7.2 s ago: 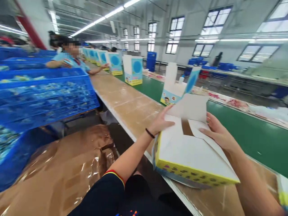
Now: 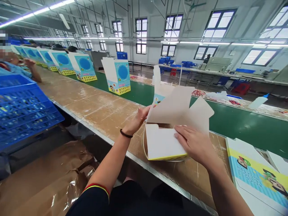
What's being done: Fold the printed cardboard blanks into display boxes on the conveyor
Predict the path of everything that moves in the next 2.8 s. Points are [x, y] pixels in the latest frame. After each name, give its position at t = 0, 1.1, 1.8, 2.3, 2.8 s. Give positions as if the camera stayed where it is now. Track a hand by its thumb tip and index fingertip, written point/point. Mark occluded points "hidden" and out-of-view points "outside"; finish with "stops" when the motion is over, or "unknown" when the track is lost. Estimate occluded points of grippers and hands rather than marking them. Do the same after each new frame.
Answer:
blue and yellow cardboard display box: [173, 129] [170, 139] [171, 138] [169, 139] [178, 141]
left hand: [142, 108]/[159, 108] [154, 115]/[157, 113] [165, 127]/[161, 113] [160, 123]/[158, 112] [158, 122]/[154, 105]

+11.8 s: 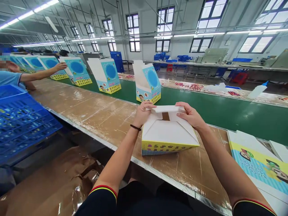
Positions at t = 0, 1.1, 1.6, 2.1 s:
blue and yellow cardboard display box: [167, 132] [169, 131] [162, 129] [186, 103]
left hand: [150, 112]/[155, 108] [161, 124]/[161, 108] [156, 115]/[153, 105] [145, 128]/[144, 124]
right hand: [176, 114]/[174, 106] [171, 120]/[171, 107] [175, 123]/[171, 129] [190, 100]/[188, 97]

